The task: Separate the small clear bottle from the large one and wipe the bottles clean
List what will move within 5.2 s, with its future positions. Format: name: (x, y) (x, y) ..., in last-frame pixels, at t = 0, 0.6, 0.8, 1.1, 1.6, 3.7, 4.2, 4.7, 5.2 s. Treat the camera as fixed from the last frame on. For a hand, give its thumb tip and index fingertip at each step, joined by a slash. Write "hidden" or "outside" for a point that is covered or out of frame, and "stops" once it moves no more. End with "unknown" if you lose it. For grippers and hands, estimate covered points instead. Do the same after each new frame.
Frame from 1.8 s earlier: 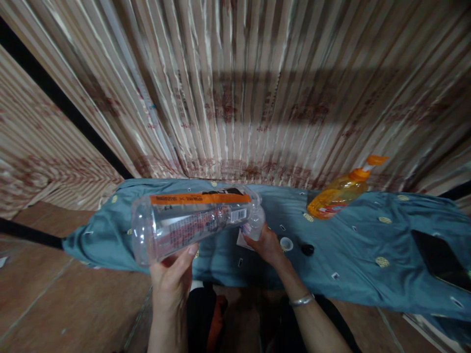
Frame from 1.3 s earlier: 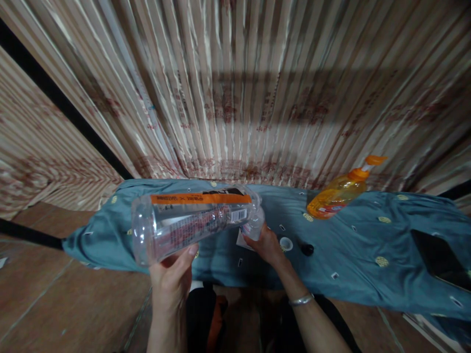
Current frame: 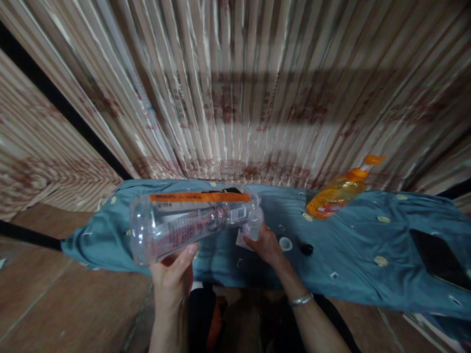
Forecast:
left hand: (196, 237)/(169, 213) (197, 233)/(180, 216) (195, 233)/(181, 220) (198, 234)/(185, 224) (202, 230)/(189, 218) unknown

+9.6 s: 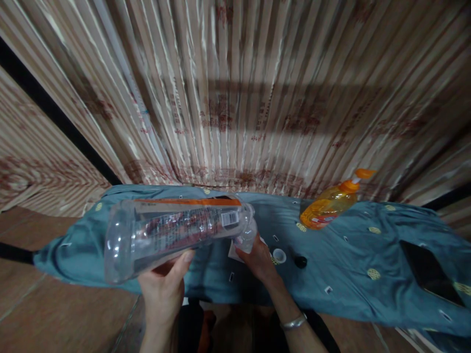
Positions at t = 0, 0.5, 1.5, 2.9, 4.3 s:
large clear bottle with orange-striped label: (173, 232) (170, 233) (176, 229) (178, 220) (171, 223)
left hand: (190, 244)/(183, 246) (185, 245)/(180, 248) (202, 245)/(188, 241) (201, 238)/(179, 232) (202, 236)/(173, 222)

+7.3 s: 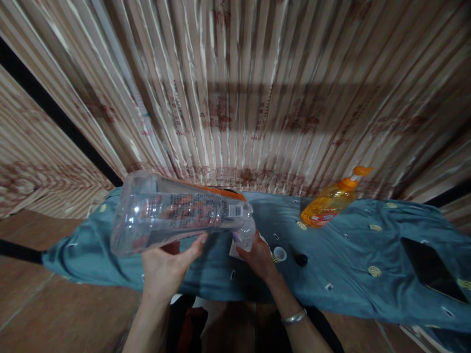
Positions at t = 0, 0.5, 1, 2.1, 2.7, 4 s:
large clear bottle with orange-striped label: hidden (177, 209) (174, 213) (169, 218) (166, 217) (166, 213)

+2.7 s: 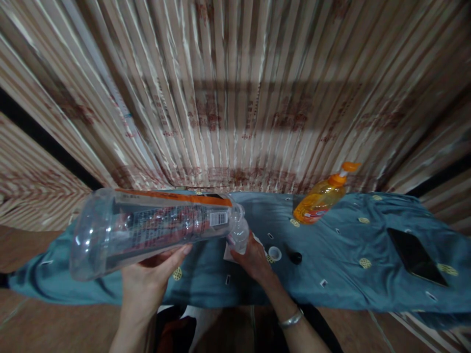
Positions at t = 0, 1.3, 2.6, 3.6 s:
large clear bottle with orange-striped label: (150, 227) (150, 223) (149, 221) (148, 215)

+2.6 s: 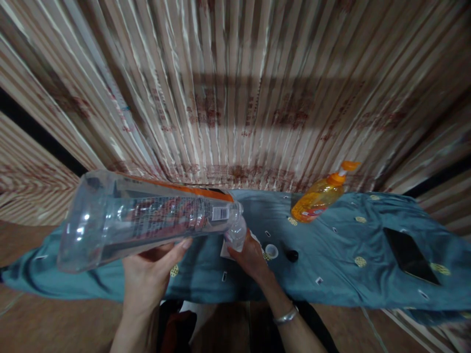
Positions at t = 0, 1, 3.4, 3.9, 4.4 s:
large clear bottle with orange-striped label: (144, 218) (142, 211) hidden (154, 183) (154, 179)

